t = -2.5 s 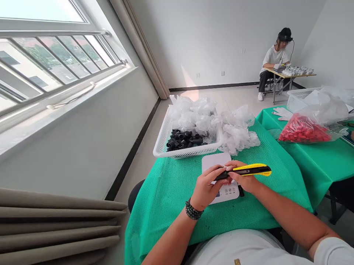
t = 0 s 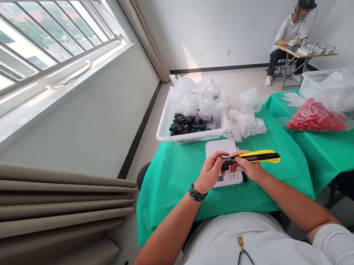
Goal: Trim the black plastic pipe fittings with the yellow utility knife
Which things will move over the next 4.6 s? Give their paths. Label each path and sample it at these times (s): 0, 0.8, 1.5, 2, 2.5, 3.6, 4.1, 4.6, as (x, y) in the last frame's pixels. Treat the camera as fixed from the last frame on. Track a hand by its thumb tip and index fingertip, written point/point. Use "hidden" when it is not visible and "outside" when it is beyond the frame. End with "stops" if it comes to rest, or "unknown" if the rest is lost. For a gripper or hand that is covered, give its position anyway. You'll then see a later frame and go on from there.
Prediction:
left hand: (224, 157)/(229, 156) (224, 156)/(229, 152) (225, 162)/(228, 155) (226, 162)/(224, 160) (224, 158)/(223, 161) (229, 163)/(228, 150) (228, 165)/(229, 159) (222, 153)/(224, 162)

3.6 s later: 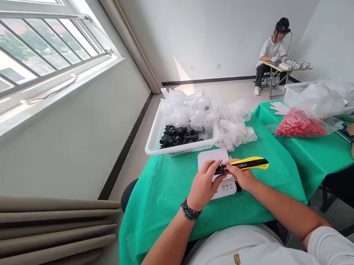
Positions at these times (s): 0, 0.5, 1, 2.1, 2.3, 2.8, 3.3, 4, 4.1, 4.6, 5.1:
yellow utility knife: (247, 164) (247, 166) (248, 166) (249, 167) (251, 162) (252, 158) (249, 162) (254, 161) (256, 161) (254, 158) (251, 161)
black plastic pipe fitting: (220, 170) (219, 174) (217, 176) (218, 169) (223, 169) (217, 165) (212, 161) (221, 168) (219, 167) (218, 164) (219, 169)
left hand: (222, 173)/(221, 160) (221, 175)/(222, 169) (214, 164)/(218, 173) (222, 173)/(222, 163) (222, 174)/(223, 163) (218, 168)/(219, 161) (213, 164)/(210, 159) (223, 171)/(220, 165) (221, 170)/(218, 164) (219, 168)/(216, 162) (223, 171)/(223, 163)
right hand: (226, 165)/(222, 165) (227, 168)/(221, 168) (226, 170)/(222, 172) (228, 166)/(222, 166) (231, 164)/(226, 164) (233, 158)/(236, 158) (227, 161)/(231, 158) (231, 160)/(233, 163) (235, 157)/(235, 161) (236, 155)/(236, 157) (237, 158)/(233, 159)

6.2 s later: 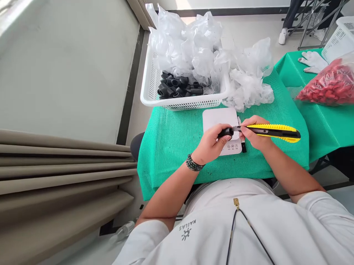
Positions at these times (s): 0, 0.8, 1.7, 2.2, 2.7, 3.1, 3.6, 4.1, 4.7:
yellow utility knife: (268, 131) (264, 131) (258, 128) (263, 126) (261, 127) (258, 130) (256, 131) (264, 127) (258, 128)
black plastic pipe fitting: (226, 132) (225, 130) (224, 129) (225, 128) (215, 122) (215, 124) (215, 123) (210, 123) (214, 124)
left hand: (230, 136)/(232, 130) (228, 132)/(230, 127) (226, 132)/(227, 124) (222, 130)/(228, 124) (219, 125)/(215, 116) (218, 127)/(216, 122) (215, 127)/(216, 122) (210, 127)/(214, 121) (213, 127)/(218, 123)
right hand: (241, 127)/(242, 128) (239, 125)/(241, 127) (235, 124)/(239, 127) (242, 120)/(244, 122) (238, 122)/(242, 120) (235, 126)/(234, 123) (234, 129)/(232, 126) (245, 123)/(239, 124) (234, 131)/(236, 128)

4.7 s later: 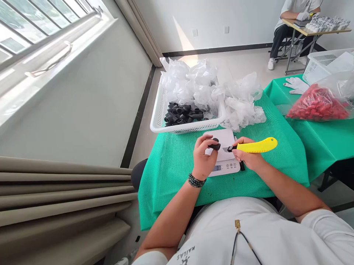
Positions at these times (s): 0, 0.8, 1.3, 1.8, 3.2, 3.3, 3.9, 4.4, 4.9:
yellow utility knife: (253, 146) (250, 152) (255, 148) (254, 149) (253, 154) (254, 155) (257, 155) stops
left hand: (213, 148)/(217, 144) (216, 149)/(219, 145) (223, 148)/(221, 142) stops

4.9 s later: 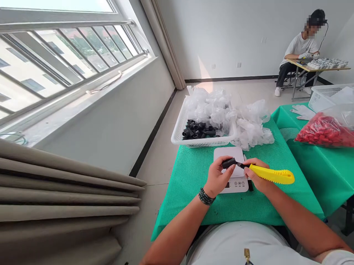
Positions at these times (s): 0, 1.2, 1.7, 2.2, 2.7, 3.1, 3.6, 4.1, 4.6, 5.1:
yellow utility knife: (268, 174) (262, 163) (262, 163) (262, 162) (262, 164) (260, 160) (260, 160) (257, 166) (256, 159) (263, 159)
black plastic pipe fitting: (228, 163) (227, 165) (222, 161) (218, 160) (217, 159) (221, 161) (225, 162) stops
left hand: (235, 165)/(233, 159) (233, 165)/(230, 160) (228, 161)/(225, 157) (223, 160)/(221, 156) (221, 158)/(219, 154) (226, 161)/(225, 156) (229, 162)/(228, 158) stops
right hand: (244, 167)/(242, 165) (241, 161)/(239, 159) (242, 159)/(240, 158) (243, 157)/(242, 157) (243, 159)/(242, 158) (241, 157)/(241, 154) (239, 157)/(239, 154) (236, 161)/(235, 160) (238, 159)/(237, 159) (242, 158)/(241, 157)

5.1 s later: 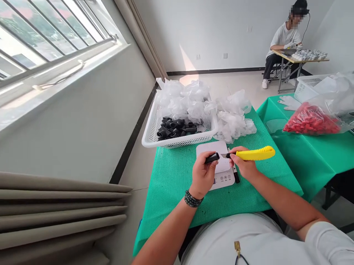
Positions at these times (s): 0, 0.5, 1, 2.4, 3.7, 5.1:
yellow utility knife: (252, 155) (251, 162) (257, 158) (248, 154) (245, 153) (239, 152)
black plastic pipe fitting: (212, 158) (213, 159) (215, 162) (218, 168) (217, 166) (213, 164)
left hand: (216, 160)/(216, 154) (217, 161)/(217, 154) (218, 162)/(219, 157) (225, 173)/(223, 162) (221, 168)/(223, 159) (218, 162)/(220, 157)

